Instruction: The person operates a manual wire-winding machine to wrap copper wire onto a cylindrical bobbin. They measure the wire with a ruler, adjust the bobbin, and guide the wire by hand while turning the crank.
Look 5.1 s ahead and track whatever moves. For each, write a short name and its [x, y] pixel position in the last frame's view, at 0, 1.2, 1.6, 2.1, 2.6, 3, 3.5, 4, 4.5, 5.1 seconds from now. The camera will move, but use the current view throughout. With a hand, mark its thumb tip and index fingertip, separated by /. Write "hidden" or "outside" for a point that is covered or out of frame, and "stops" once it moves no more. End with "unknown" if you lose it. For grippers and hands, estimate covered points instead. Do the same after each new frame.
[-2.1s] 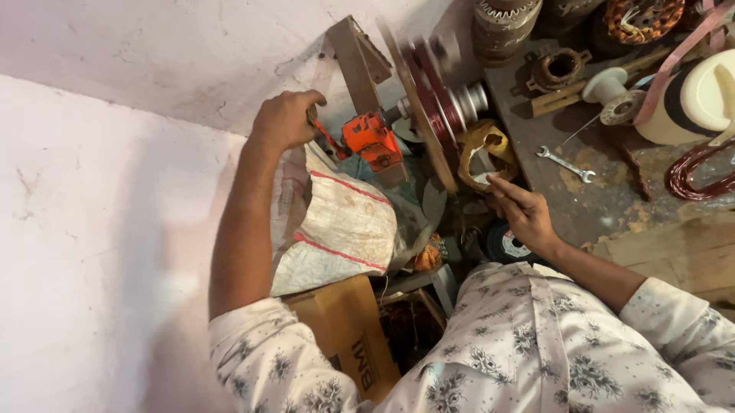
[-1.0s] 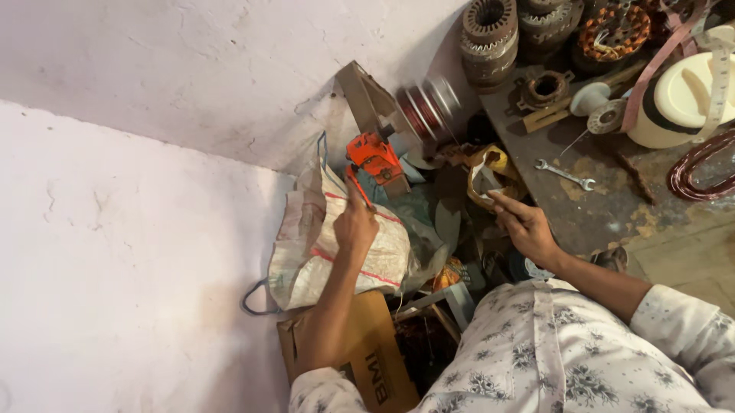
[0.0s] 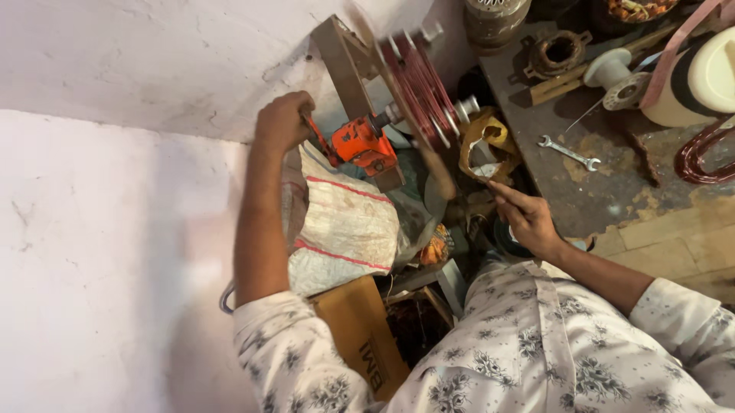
orange winder crank with wooden handle: [315, 130] [333, 169] [313, 146] [333, 144] [349, 178] [333, 169] [312, 151] [307, 137] [295, 127] [295, 127]
left hand: [308, 120]/[312, 109] [326, 204]/[347, 182] [285, 152]/[324, 125] [346, 131]/[346, 119] [371, 193]/[352, 183] [337, 204]/[329, 164] [306, 162]/[320, 151] [297, 137]/[296, 110] [445, 167]/[444, 158] [406, 91]/[387, 58]
right hand: [500, 201]/[490, 181] [498, 196]/[489, 174] [496, 191]/[485, 172] [502, 199]/[491, 179] [502, 202]/[494, 178] [496, 197]/[487, 176] [495, 194]/[485, 174] [491, 185]/[477, 167] stops

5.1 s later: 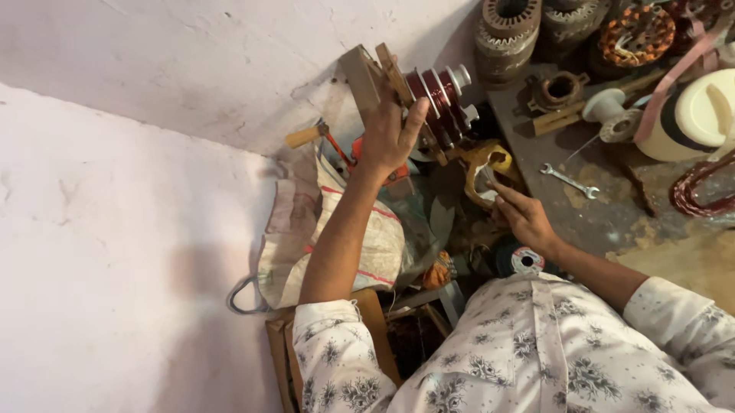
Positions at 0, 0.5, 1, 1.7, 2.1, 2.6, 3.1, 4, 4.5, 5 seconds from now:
small bundle of copper wire ties: [636, 188] [636, 188] [636, 188] [636, 188] hidden hidden hidden hidden [644, 179] [617, 184]
left hand: [423, 104]/[407, 77] [427, 124]/[420, 91] [415, 82]/[399, 51] [469, 117]/[406, 54] [463, 118]/[410, 67] [466, 119]/[412, 69] [417, 74]/[385, 45] [466, 117]/[418, 51] [460, 118]/[413, 53] [468, 131]/[416, 70]
right hand: [496, 203]/[486, 184] [527, 277]/[502, 249] [510, 226]/[499, 203] [494, 207]/[482, 186] [492, 128]/[482, 111] [462, 95]/[450, 89] [505, 198]/[492, 180] [488, 210]/[470, 191] [650, 171]/[652, 162] [607, 156]/[617, 158]

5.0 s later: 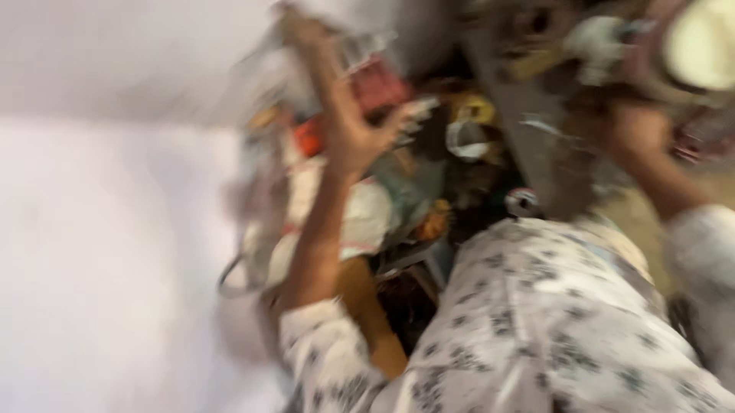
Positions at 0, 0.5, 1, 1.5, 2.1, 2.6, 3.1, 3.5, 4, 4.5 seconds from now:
stepped bobbin wound with copper wire: [377, 88] [382, 88] [382, 88] [382, 88] [382, 88] [375, 77] [375, 75] [376, 70] [373, 76] [370, 71]
small bundle of copper wire ties: [588, 139] [538, 160] [564, 142] [595, 141] [589, 140] stops
left hand: [411, 107]/[335, 53] [533, 178]/[522, 135] [566, 147]/[562, 131] [598, 131]/[619, 117] [464, 189]/[462, 186] [401, 113]/[361, 97] [398, 100]/[356, 84] [386, 83]/[379, 75] [420, 120]/[401, 103] [406, 106]/[388, 90]
right hand: [585, 104]/[598, 104] [530, 152]/[523, 136] [587, 139]/[585, 132] [629, 143]/[629, 130] [499, 177]/[491, 164] [413, 50]/[400, 46] [405, 64]/[392, 65] [402, 64]/[399, 66] [417, 93]/[406, 98] [420, 107]/[419, 111]

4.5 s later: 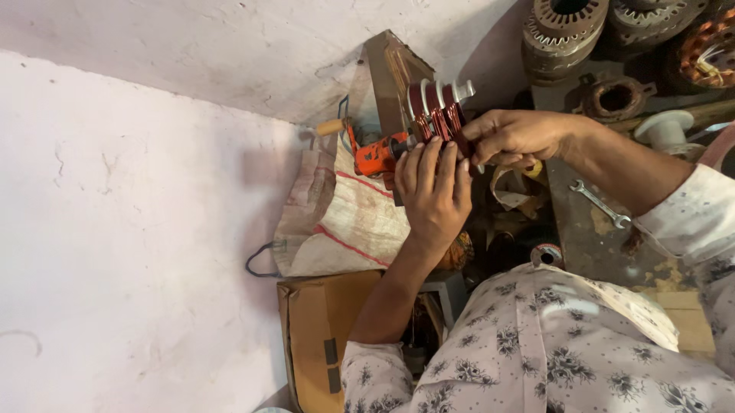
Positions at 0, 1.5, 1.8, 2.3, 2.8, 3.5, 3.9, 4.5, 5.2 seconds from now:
stepped bobbin wound with copper wire: [439, 120] [438, 135] [436, 137] [436, 136] [436, 114] [445, 123] [453, 138] [453, 138] [444, 134]
left hand: [465, 163]/[452, 143] [492, 218]/[477, 201] [428, 210]/[408, 198] [434, 201]/[417, 192] [467, 158]/[459, 138] [476, 133]/[452, 124] [496, 212]/[495, 205] [490, 247]/[487, 243] [446, 151]/[416, 135]
right hand: [476, 161]/[474, 164] [480, 146]/[481, 138] [483, 140]/[492, 146] [486, 150]/[478, 142] [503, 144]/[506, 133] [526, 151]/[511, 147] [530, 242]/[525, 248] [519, 268]/[509, 245] [488, 130]/[468, 111]

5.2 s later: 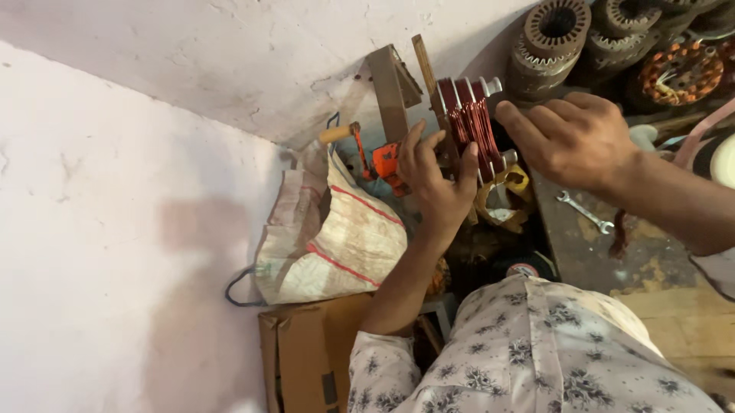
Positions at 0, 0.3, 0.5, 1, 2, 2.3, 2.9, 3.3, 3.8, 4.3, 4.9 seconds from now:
stepped bobbin wound with copper wire: [472, 130] [469, 131] [470, 130] [470, 130] [457, 108] [459, 115] [460, 126] [456, 125] [459, 125] [478, 116] [466, 99]
left hand: [475, 147]/[441, 132] [441, 143]/[430, 125] [447, 139]/[432, 121] [437, 133]/[434, 127] [423, 134]/[411, 138] [445, 140]/[442, 139] [395, 126]/[374, 109] [396, 122]/[365, 112] [399, 120]/[374, 107] [465, 136]/[461, 117] [681, 319]/[726, 330]
right hand: [522, 122]/[504, 101] [522, 118]/[493, 98] [512, 120]/[493, 103] [480, 114]/[486, 109] [461, 131]/[463, 126] [461, 121]/[463, 118] [475, 125]/[485, 134] [494, 146]/[500, 137] [493, 133]/[502, 130] [489, 131]/[475, 115] [454, 146]/[448, 125]

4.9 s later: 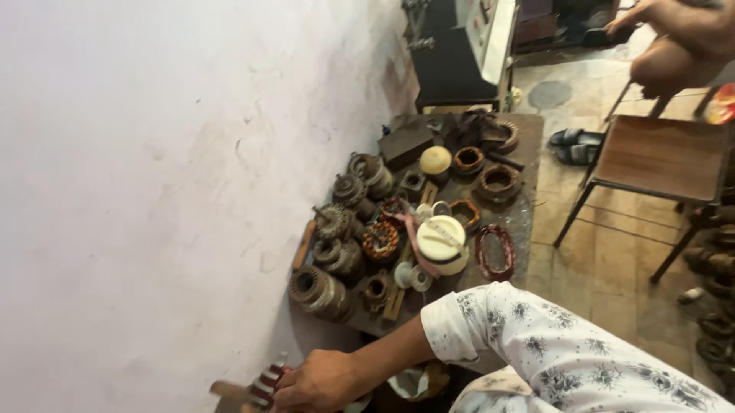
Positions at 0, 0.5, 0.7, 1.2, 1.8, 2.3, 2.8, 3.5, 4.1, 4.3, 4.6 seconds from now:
stepped bobbin wound with copper wire: [266, 387] [298, 380] [298, 380] [299, 385] [296, 388] [290, 387] [294, 387] [292, 388] [282, 388] [276, 390] [285, 381]
left hand: [488, 345]/[500, 326] [484, 304]/[482, 287] [335, 362]/[324, 367] outside/[292, 408] outside/[289, 398] outside/[288, 390] outside/[284, 398] outside/[295, 401] outside/[290, 394] [275, 408]/[258, 408] [284, 384]/[276, 383]
right hand: outside/[281, 407] [345, 408]/[340, 412] [375, 396]/[358, 397] [307, 336]/[300, 338] [298, 338]/[284, 338] [299, 340]/[285, 342] [302, 347]/[288, 347] [290, 355]/[291, 352] [310, 386]/[285, 388] [297, 377]/[286, 374] [289, 369]/[280, 363]

